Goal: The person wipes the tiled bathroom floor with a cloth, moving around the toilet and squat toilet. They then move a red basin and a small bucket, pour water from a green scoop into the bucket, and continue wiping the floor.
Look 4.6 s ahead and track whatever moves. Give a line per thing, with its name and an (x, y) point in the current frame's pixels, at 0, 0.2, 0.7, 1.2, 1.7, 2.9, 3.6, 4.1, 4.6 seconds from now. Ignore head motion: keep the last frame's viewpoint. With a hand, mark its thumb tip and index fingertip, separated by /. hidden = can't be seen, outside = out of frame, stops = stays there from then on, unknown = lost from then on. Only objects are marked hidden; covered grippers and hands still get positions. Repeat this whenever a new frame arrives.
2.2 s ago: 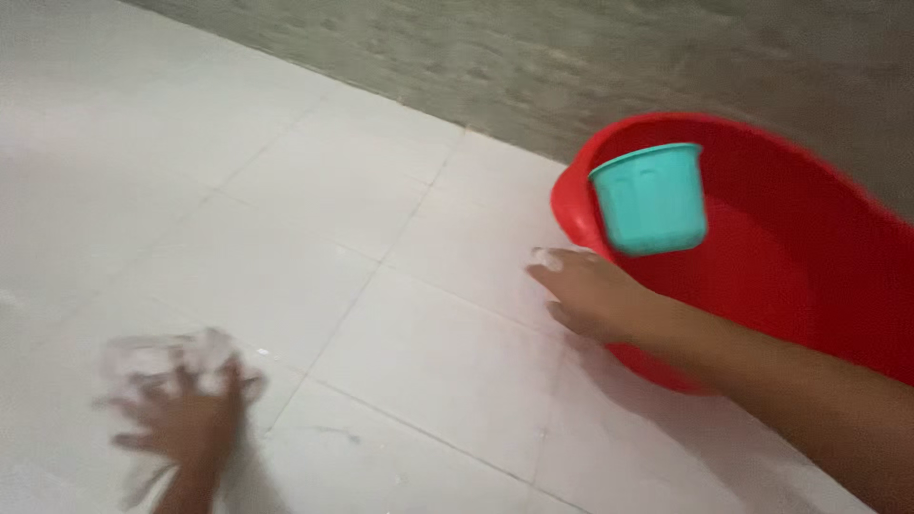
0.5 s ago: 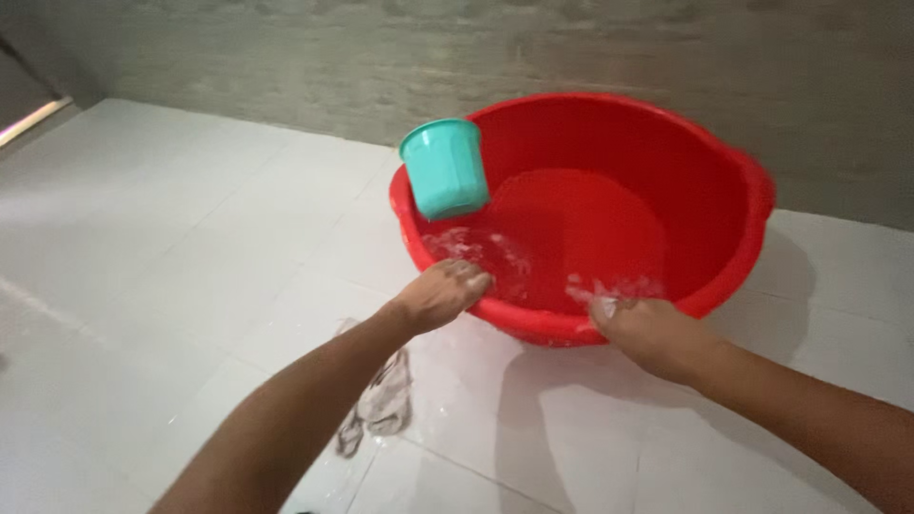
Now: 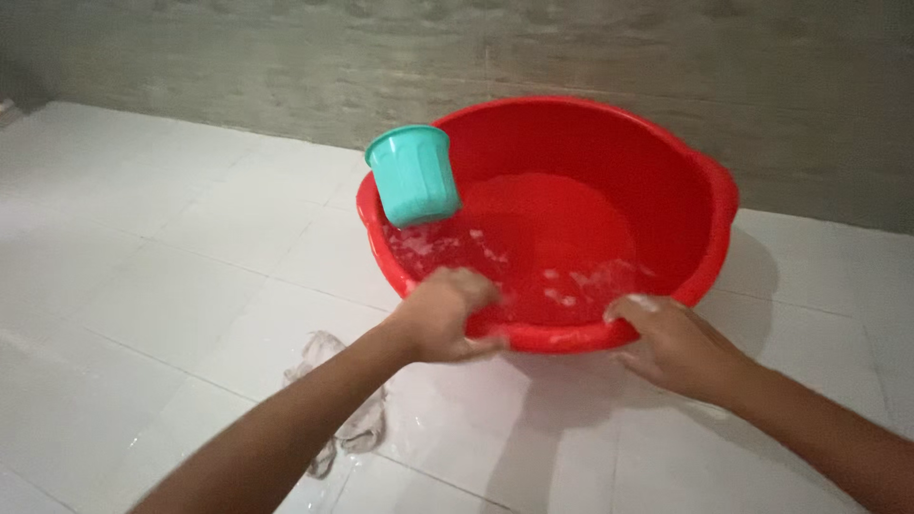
large red basin: (547, 226) (550, 231) (549, 223) (564, 242) (566, 233) (577, 237) (568, 234) (578, 255) (565, 251)
green plastic scoop: (413, 176) (419, 182) (411, 171) (411, 185) (416, 162) (444, 171) (437, 154) (454, 191) (440, 170)
left hand: (489, 334)/(487, 299) (425, 260)/(381, 251) (417, 272)/(408, 278) (521, 337)/(495, 337) (410, 262)/(414, 272) (420, 275)/(424, 276) (408, 264)/(410, 268) (491, 335)/(469, 330) (413, 230)/(416, 236)
right hand: (619, 361)/(616, 326) (660, 320)/(713, 318) (636, 303)/(667, 303) (731, 249)/(755, 253) (683, 305)/(724, 289) (752, 248)/(772, 226) (693, 320)/(748, 293) (752, 265)/(765, 265) (608, 350)/(667, 356)

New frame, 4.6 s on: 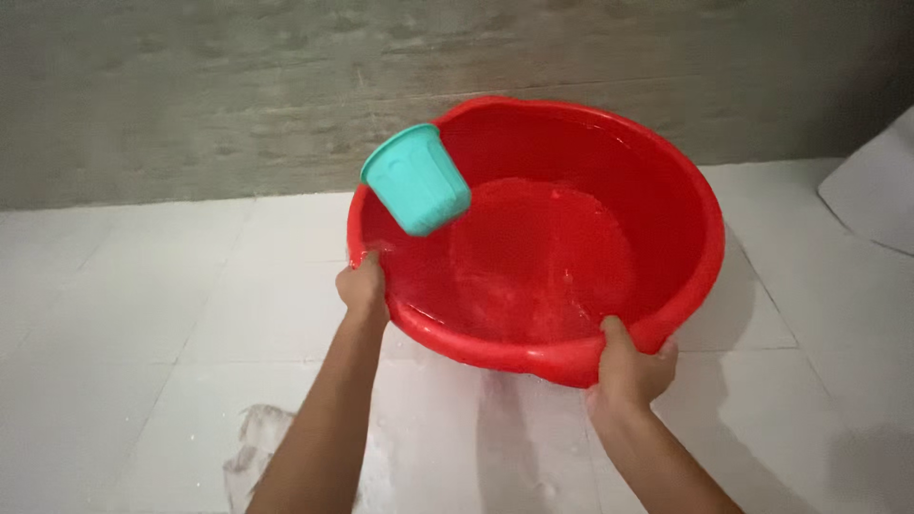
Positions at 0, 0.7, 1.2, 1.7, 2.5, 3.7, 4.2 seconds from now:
large red basin: (536, 240) (585, 235) (585, 232) (565, 228) (601, 235) (638, 220) (669, 214)
green plastic scoop: (417, 180) (467, 174) (477, 184) (466, 172) (509, 173) (537, 143) (565, 142)
left hand: (376, 251)/(379, 257) (532, 330)/(485, 342) (500, 302)/(497, 310) (417, 252)/(417, 251) (614, 353)/(566, 370) (568, 295)/(570, 306) (637, 355)/(629, 377)
right hand: (608, 322)/(656, 315) (758, 249)/(781, 242) (745, 243)/(820, 220) (608, 329)/(662, 335) (806, 248)/(829, 245) (799, 320)/(843, 318) (849, 286)/outside

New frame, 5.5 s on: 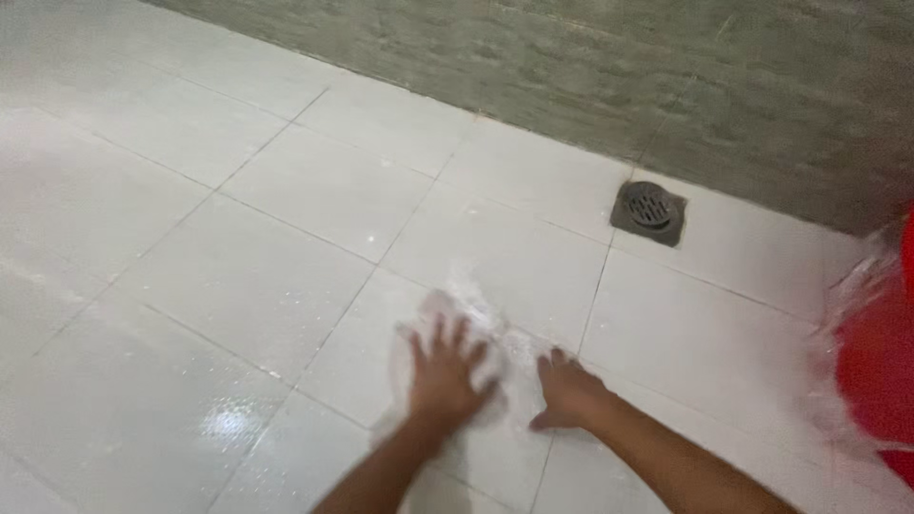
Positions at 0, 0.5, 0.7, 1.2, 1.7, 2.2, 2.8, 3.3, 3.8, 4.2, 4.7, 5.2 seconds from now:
whitish cleaning cloth: (446, 357) (434, 326) (417, 317) (516, 308) (516, 383) (338, 383) (372, 393) (623, 359) (520, 216) (561, 119) (513, 78) (580, 107)
left hand: (498, 379)/(484, 339) (496, 356)/(489, 318) (476, 339)/(460, 306) (556, 330)/(547, 290) (562, 420)/(558, 363) (397, 362)/(366, 328) (378, 371)/(331, 328) (549, 385)/(516, 335) (472, 272)/(421, 238) (530, 224)/(516, 189) (502, 153)/(484, 135) (555, 187)/(547, 160)
right hand: (538, 433)/(545, 358) (551, 413)/(537, 332) (561, 427)/(557, 359) (607, 406)/(609, 367) (587, 402)/(604, 367) (500, 402)/(507, 361) (491, 359)/(482, 323) (558, 281)/(545, 253) (636, 277)/(628, 255) (604, 199)/(603, 183) (631, 153)/(632, 136) (705, 207)/(706, 196)

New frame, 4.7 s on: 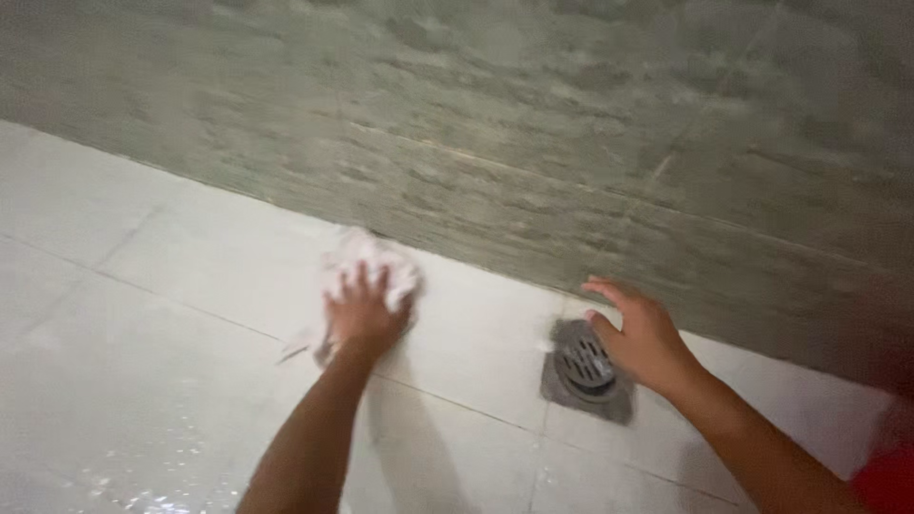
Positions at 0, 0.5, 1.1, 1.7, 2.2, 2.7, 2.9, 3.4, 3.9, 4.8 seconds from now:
whitish cleaning cloth: (366, 288) (446, 324) (644, 508) (748, 430) outside outside outside outside outside outside
left hand: (409, 295)/(385, 266) (487, 342)/(471, 301) outside outside/(677, 489) outside/(753, 508) outside outside outside outside outside
right hand: (583, 312)/(580, 282) (698, 385)/(694, 358) outside/(681, 501) (713, 425)/(756, 400) outside/(826, 501) outside outside unknown

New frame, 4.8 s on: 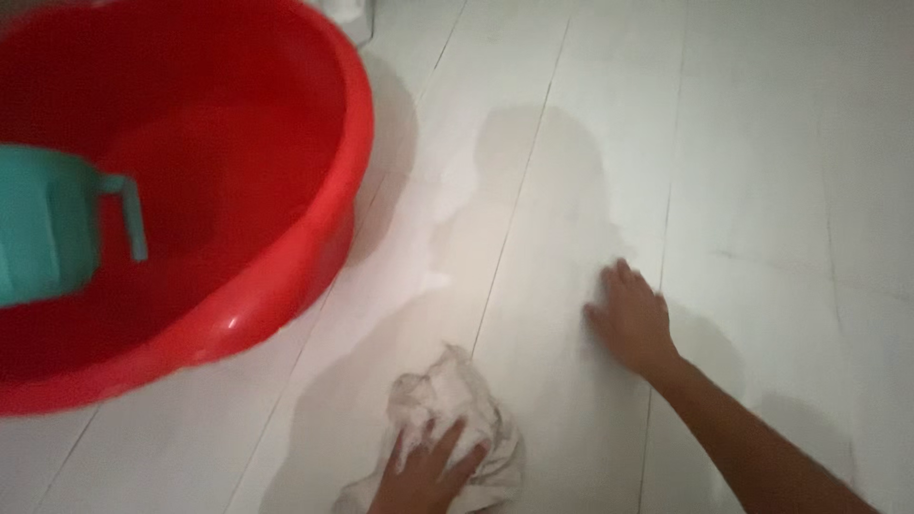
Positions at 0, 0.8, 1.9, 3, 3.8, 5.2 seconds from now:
whitish cleaning cloth: (446, 425) (626, 251) (597, 322) (720, 293) (647, 238) (699, 213)
left hand: (491, 496)/(488, 436) (659, 300)/(658, 255) (623, 409)/(628, 345) (668, 381)/(719, 339) (667, 303)/(685, 241) (707, 275)/(722, 238)
right hand: (587, 311)/(609, 273) (653, 265)/(674, 259) (567, 356)/(591, 315) (703, 308)/(743, 288) (608, 238)/(649, 220) (752, 310)/(818, 319)

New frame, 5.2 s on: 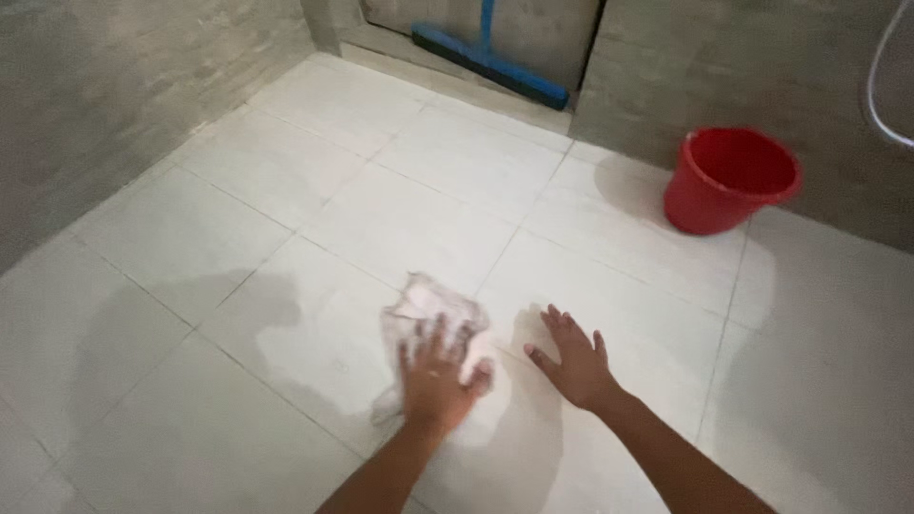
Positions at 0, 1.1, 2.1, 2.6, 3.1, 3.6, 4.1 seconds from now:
whitish cleaning cloth: (433, 328) (668, 328) outside outside outside outside hidden
small red bucket: (728, 178) (818, 257) outside hidden hidden hidden hidden
left hand: (489, 365)/(462, 326) (708, 392)/(697, 329) outside outside outside unknown
right hand: (528, 351)/(548, 312) (822, 308)/(838, 293) outside unknown

